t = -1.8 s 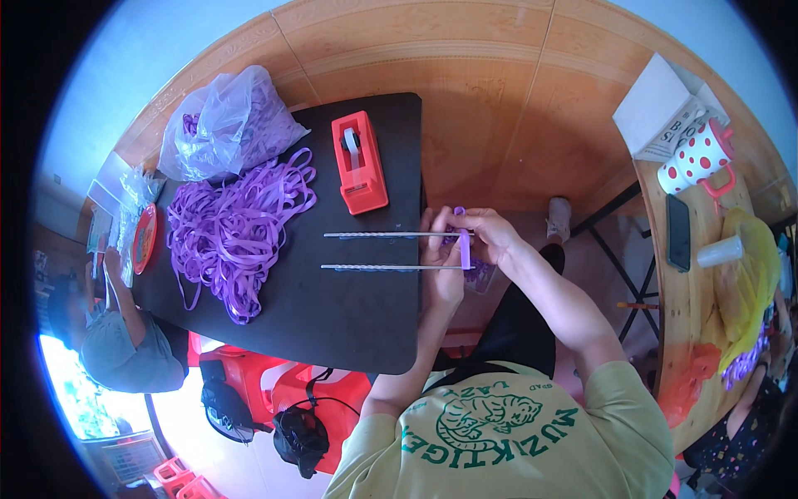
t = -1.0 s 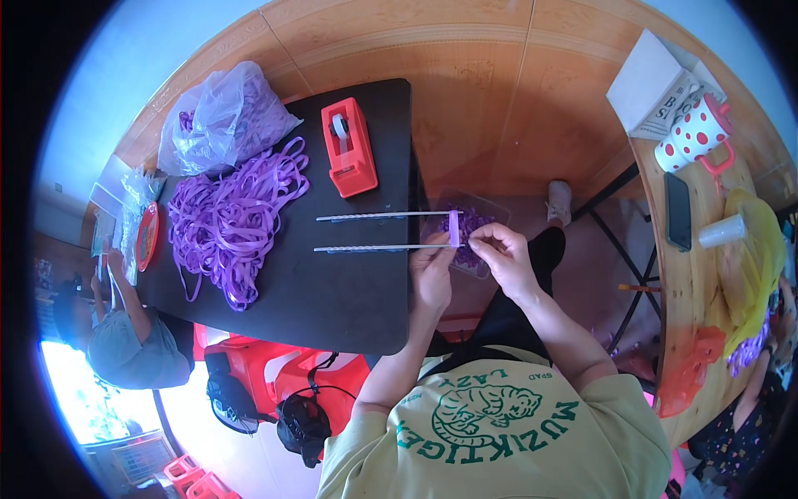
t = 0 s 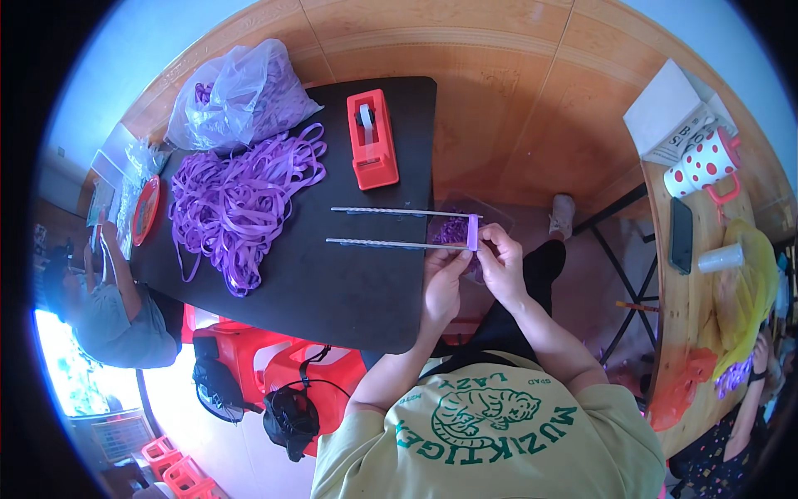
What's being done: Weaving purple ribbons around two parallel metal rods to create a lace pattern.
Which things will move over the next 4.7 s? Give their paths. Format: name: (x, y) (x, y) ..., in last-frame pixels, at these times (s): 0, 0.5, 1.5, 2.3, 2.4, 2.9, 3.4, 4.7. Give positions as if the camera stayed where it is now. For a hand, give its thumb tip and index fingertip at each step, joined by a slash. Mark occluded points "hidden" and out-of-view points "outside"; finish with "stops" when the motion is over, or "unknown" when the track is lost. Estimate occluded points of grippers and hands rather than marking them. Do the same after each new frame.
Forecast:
left hand: (466, 251)/(468, 244) (465, 259)/(472, 255) (469, 251)/(472, 238) (467, 258)/(473, 252) (460, 254)/(471, 252) (449, 244)/(476, 255) (456, 250)/(476, 247) (463, 252)/(479, 246)
right hand: (476, 243)/(477, 242) (476, 262)/(469, 252) (476, 257)/(469, 257) (497, 273)/(494, 264) (512, 254)/(508, 245) (388, 143)/(393, 151) (374, 160)/(377, 164) (392, 170)/(398, 175)

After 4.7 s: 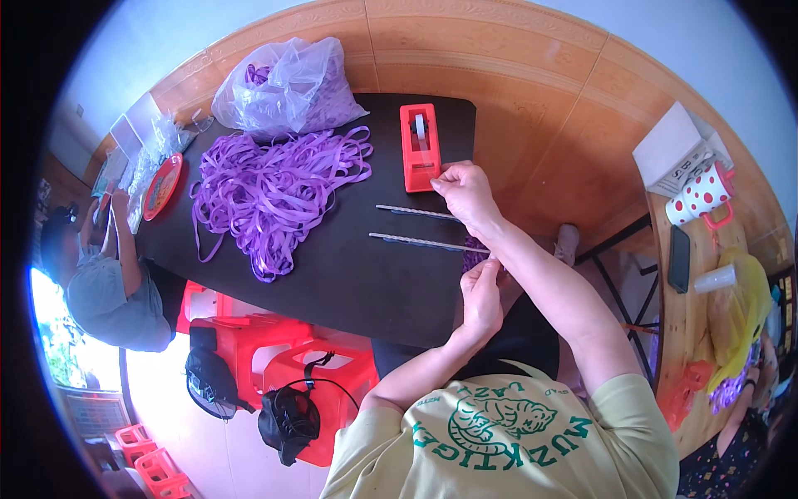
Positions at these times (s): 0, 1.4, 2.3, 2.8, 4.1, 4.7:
piece of clear tape: (431, 180) (506, 239) (506, 239) (506, 239) hidden hidden
left hand: (492, 260)/(506, 255) (485, 242)/(497, 250) (485, 240)/(497, 252) (483, 233)/(499, 245) (490, 241)/(499, 247) (492, 251)/(499, 255)
right hand: (433, 179)/(437, 185) (511, 241)/(519, 246) (512, 238)/(521, 244) (512, 238)/(520, 243) (513, 246)/(511, 246) (493, 245)/(489, 243)

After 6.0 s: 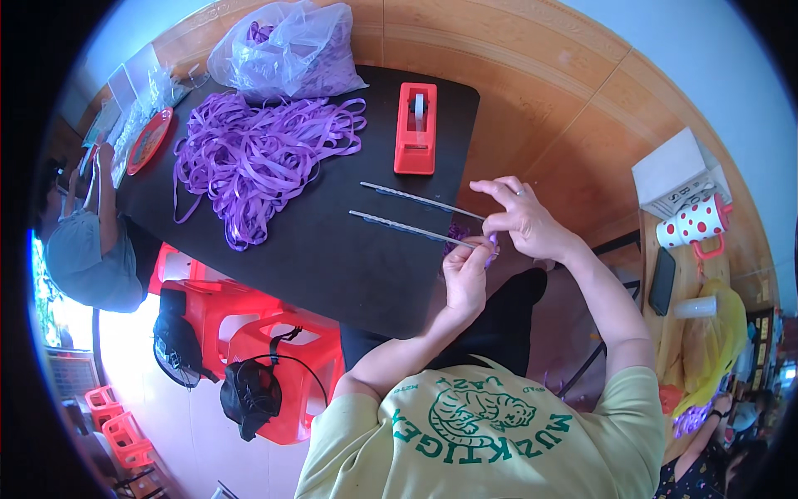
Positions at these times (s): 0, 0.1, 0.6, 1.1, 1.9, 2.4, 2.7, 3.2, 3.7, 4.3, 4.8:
purple ribbon: (493, 243) (495, 237) (493, 244) (493, 248) (497, 235) (523, 242) hidden hidden hidden hidden hidden
purple ribbon: hidden hidden hidden hidden hidden hidden hidden (289, 165) (235, 116) (502, 364) (526, 292)
left hand: (487, 245)/(493, 249) (488, 246)/(493, 249) (489, 243)/(494, 247) (486, 245)/(490, 248) (490, 250)/(497, 254) (481, 366)/(484, 363) (313, 214)/(311, 204) (303, 151)/(306, 148) (248, 37)/(262, 44) (438, 419)/(454, 403) (497, 292)/(504, 291)
right hand: (505, 227)/(493, 232) (501, 218)/(487, 223) (497, 233)/(494, 235) (498, 240)/(500, 239) (506, 228)/(492, 222) (527, 228)/(527, 215) (508, 223)/(510, 216) (531, 216)/(533, 205) (498, 233)/(497, 202) (537, 313)/(530, 310) (529, 288)/(524, 282)

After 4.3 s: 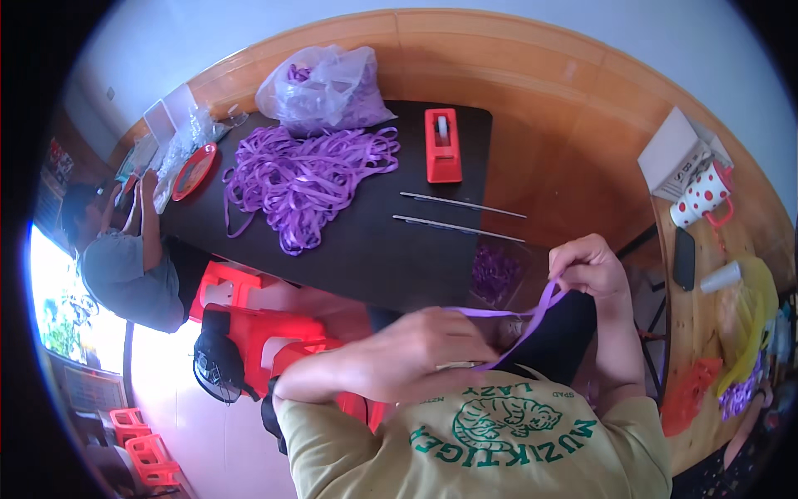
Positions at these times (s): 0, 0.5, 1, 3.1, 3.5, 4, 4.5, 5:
purple ribbon: (536, 314) (554, 275) (522, 227) (515, 240) (517, 239) (520, 229) (528, 189) (514, 229)
left hand: (482, 362)/(496, 344) (528, 277)/(535, 277) (516, 246)/(523, 240) (516, 259)/(519, 259) (516, 259)/(521, 257) (519, 254)/(527, 256) (535, 128)/(533, 125) (500, 257)/(499, 244)
right hand: (563, 276)/(555, 273) (557, 270)/(551, 264) (531, 206)/(529, 205) (510, 279)/(506, 280) (534, 272)/(537, 259) (519, 254)/(522, 235) (522, 199)/(522, 210) (516, 207)/(516, 213)

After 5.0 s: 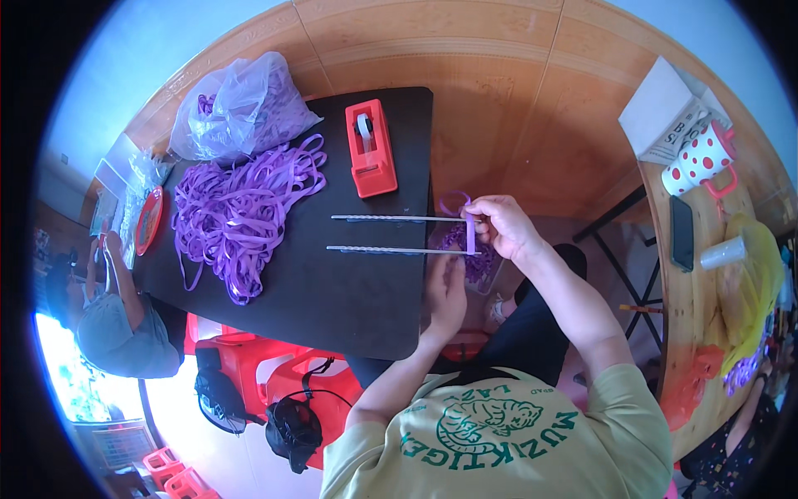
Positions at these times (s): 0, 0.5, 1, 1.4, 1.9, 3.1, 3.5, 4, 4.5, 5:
left hand: (460, 264)/(457, 249) (468, 228)/(474, 218) (470, 267)/(473, 263) (475, 292)/(481, 292) (452, 292)/(465, 291) (467, 246)/(466, 225) (466, 230)/(457, 211) (465, 235)/(469, 226) stops
right hand: (470, 205)/(470, 213) (477, 222)/(474, 227) (497, 257)/(496, 250) (480, 281)/(469, 267) (471, 276)/(468, 263) (457, 202)/(471, 203) (458, 204)/(458, 207) (479, 242)/(477, 240) (479, 256)/(482, 244) (482, 254)/(480, 254)

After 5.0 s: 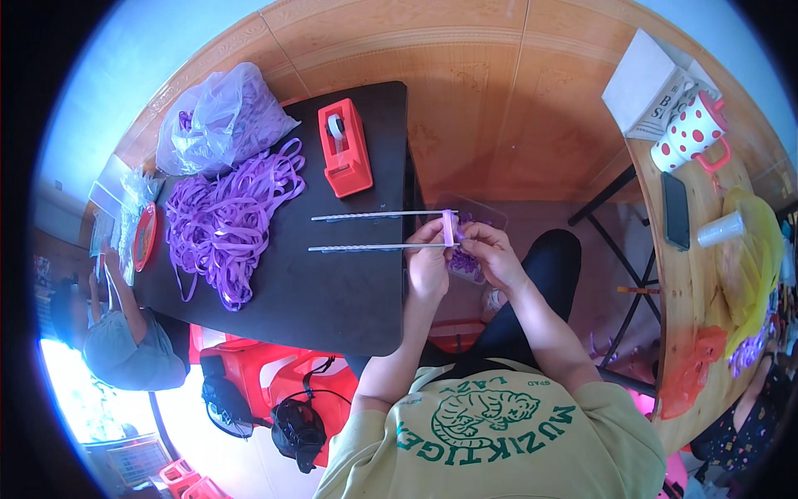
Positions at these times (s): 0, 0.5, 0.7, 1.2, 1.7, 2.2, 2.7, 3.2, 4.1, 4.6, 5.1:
piece of clear tape: hidden hidden hidden hidden hidden hidden hidden (353, 173) (404, 170) (452, 225) hidden
left hand: (446, 227)/(451, 219) (451, 227)/(455, 215) (450, 229)/(452, 219) (447, 245)/(451, 236) (450, 255)/(448, 247) (454, 253)/(452, 247) (461, 251)/(462, 245) (457, 251)/(458, 242) (442, 247)/(453, 247) (422, 228)/(442, 239) (435, 222)/(446, 228)
right hand: (466, 244)/(464, 243) (460, 237)/(459, 239) (459, 244)/(458, 247) (455, 256)/(452, 260) (470, 272)/(469, 273) (445, 192)/(442, 189) (340, 151)/(342, 155) (357, 181)/(356, 182) (417, 181)/(417, 183) (460, 225)/(464, 233) (459, 223)/(465, 229)

